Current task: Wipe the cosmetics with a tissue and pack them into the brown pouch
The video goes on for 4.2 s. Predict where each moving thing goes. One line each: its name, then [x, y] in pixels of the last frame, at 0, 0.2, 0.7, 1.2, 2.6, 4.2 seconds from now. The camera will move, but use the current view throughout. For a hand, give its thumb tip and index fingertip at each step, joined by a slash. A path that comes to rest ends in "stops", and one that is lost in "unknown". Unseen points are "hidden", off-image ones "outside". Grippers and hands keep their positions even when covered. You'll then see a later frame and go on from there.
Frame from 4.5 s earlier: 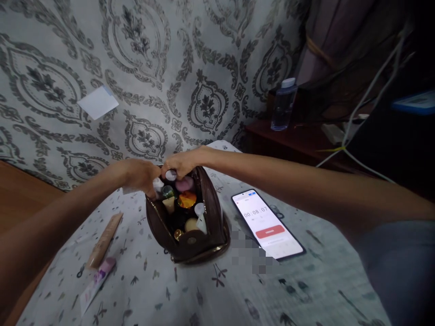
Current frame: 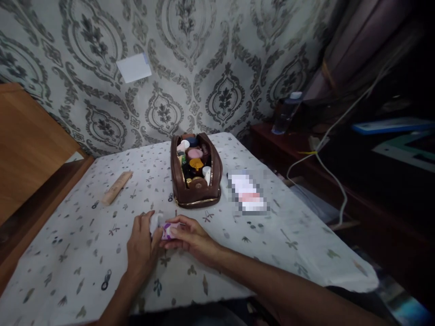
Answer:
pink and white cosmetic tube: [167, 231] [163, 236] [157, 236] [162, 231] [163, 234] [176, 230]
white tissue: [155, 223] [147, 223] [137, 222] [145, 223] [146, 228] [166, 230]
left hand: [158, 224]/[154, 213] [150, 219]/[149, 225] [136, 211]/[139, 222] [152, 213]/[152, 215] [150, 230]/[153, 225] [164, 242]/[166, 224]
right hand: [171, 230]/[168, 225] [170, 236]/[165, 229] [171, 232]/[163, 243] [167, 243]/[160, 226] [173, 242]/[176, 239] [171, 225]/[172, 228]

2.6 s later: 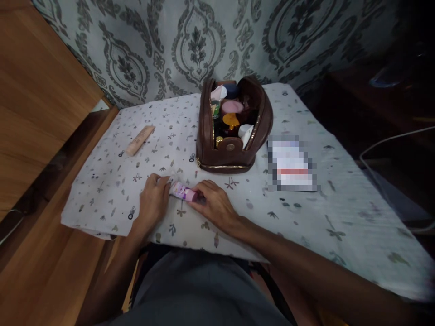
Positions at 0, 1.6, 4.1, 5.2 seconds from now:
pink and white cosmetic tube: [181, 191] [195, 189] hidden [294, 44]
white tissue: [165, 182] [185, 188] [108, 159] hidden
left hand: [169, 185]/[172, 181] [182, 198]/[186, 182] [101, 150]/[104, 145] [228, 84]/[223, 83]
right hand: [191, 200]/[194, 198] [191, 184]/[191, 187] unknown

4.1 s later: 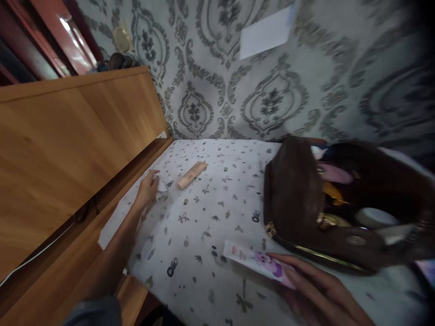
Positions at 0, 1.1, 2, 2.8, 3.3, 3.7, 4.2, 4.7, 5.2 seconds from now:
pink and white cosmetic tube: hidden outside [394, 157] [334, 163] [352, 169] [344, 171] [335, 174] [341, 168] [342, 168]
white tissue: [160, 186] hidden hidden hidden [295, 169] [302, 167] [310, 165] [276, 172] [248, 178]
left hand: [158, 177]/[161, 172] [341, 150]/[327, 146] [331, 149]/[331, 149] [339, 144]/[332, 144] [326, 172]/[302, 167] [342, 166]/[320, 166] [342, 167]/[321, 162] [343, 161]/[312, 167] [349, 159]/[324, 154]

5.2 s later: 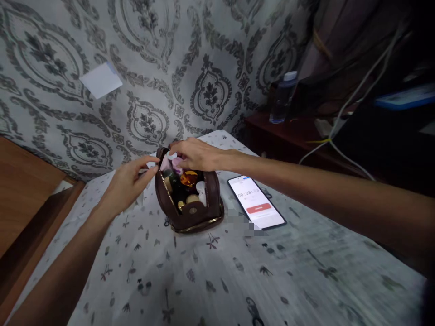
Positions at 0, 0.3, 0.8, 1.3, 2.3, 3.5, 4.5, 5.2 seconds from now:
peach cosmetic tube: hidden hidden [108, 214] [120, 236] [136, 254] [141, 257] [135, 263] [138, 274]
white tissue: [122, 206] [113, 215] [109, 251] [105, 285] [120, 279] [113, 254] [103, 256] [113, 278]
left hand: [157, 168]/[158, 164] [127, 204]/[130, 203] [101, 223]/[96, 222] [117, 237]/[119, 236] [117, 296]/[117, 266] [111, 263]/[121, 248] [100, 266]/[110, 248] [108, 287]/[118, 268]
right hand: [179, 163]/[170, 158] [182, 173]/[180, 177] [165, 259]/[165, 264] [134, 278]/[137, 262] [154, 274]/[151, 255] [158, 271]/[152, 258] [153, 275]/[146, 267] [155, 281]/[149, 281]

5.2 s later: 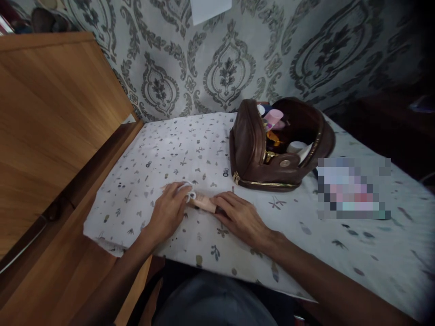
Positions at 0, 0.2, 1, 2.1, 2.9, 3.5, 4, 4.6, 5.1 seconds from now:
peach cosmetic tube: [198, 200] [191, 201] [190, 204] [189, 202] [185, 202] [191, 210] [196, 214] [185, 217] [186, 216]
white tissue: [188, 191] [166, 190] [165, 186] [159, 204] [200, 201] [167, 211] [192, 206] [148, 213] [149, 198]
left hand: [184, 195]/[192, 186] [165, 195]/[171, 187] [166, 190]/[171, 182] [157, 211]/[161, 201] [193, 211]/[204, 196] [163, 216]/[169, 204] [187, 205]/[196, 201] [149, 214]/[154, 207] [148, 203]/[150, 192]
right hand: [217, 209]/[212, 206] [213, 213]/[209, 206] [212, 213]/[208, 203] [211, 210]/[209, 199] [214, 213]/[209, 206] [211, 211]/[208, 195] [210, 218]/[207, 206] [207, 223]/[203, 211] [204, 214]/[203, 212]

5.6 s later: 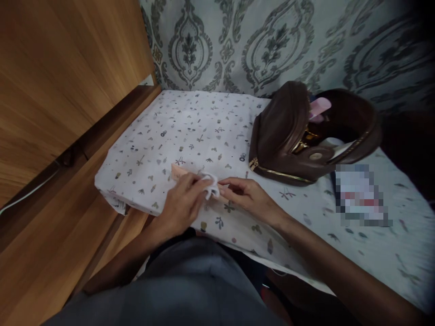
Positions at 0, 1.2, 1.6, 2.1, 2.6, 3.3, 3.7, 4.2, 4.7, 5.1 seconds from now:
peach cosmetic tube: hidden [212, 189] [209, 177] [216, 167] [202, 161] [210, 186] [218, 173] [220, 169] [229, 156] [230, 156]
white tissue: [210, 186] [192, 171] [195, 165] [204, 191] [189, 183] [199, 155] [213, 180] [208, 177] [202, 188] [198, 188]
left hand: [201, 189]/[211, 180] [190, 176]/[194, 166] [193, 173]/[197, 162] [206, 192]/[206, 184] [205, 185]/[201, 177] [194, 161]/[204, 147] [204, 185]/[220, 168] [201, 181]/[216, 164] [196, 201]/[211, 182] [200, 184]/[200, 173]

